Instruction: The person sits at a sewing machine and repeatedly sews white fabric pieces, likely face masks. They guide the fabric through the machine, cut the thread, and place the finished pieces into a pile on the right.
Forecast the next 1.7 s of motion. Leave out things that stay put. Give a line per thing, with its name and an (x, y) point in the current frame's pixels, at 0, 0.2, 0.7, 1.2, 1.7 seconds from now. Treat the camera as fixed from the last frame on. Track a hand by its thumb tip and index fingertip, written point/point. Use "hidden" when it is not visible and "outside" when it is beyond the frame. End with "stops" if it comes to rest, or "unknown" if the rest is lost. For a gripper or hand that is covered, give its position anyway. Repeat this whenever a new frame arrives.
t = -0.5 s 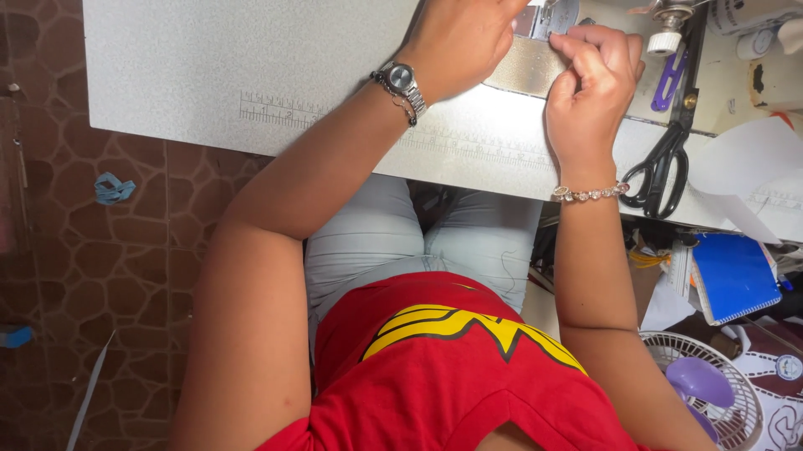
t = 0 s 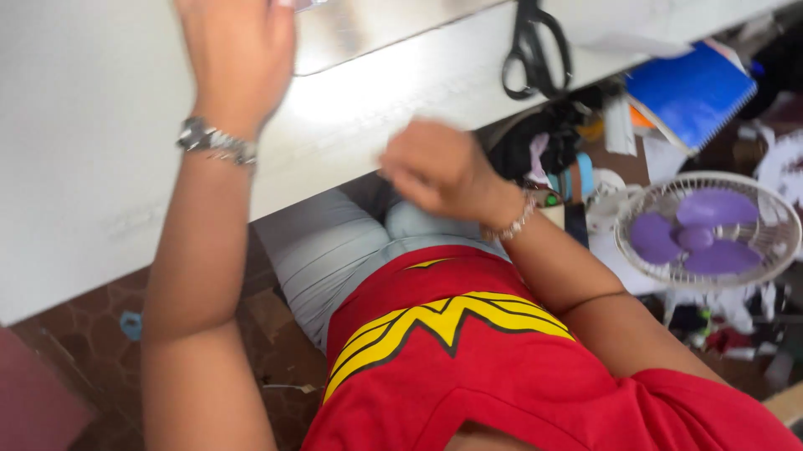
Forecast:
left hand: outside/(275, 3) (286, 0)/outside outside outside (499, 211)/(494, 145)
right hand: (385, 166)/(384, 164) (481, 214)/(480, 214) (574, 228)/(567, 236) (561, 225)/(563, 223) (594, 237)/(569, 197)

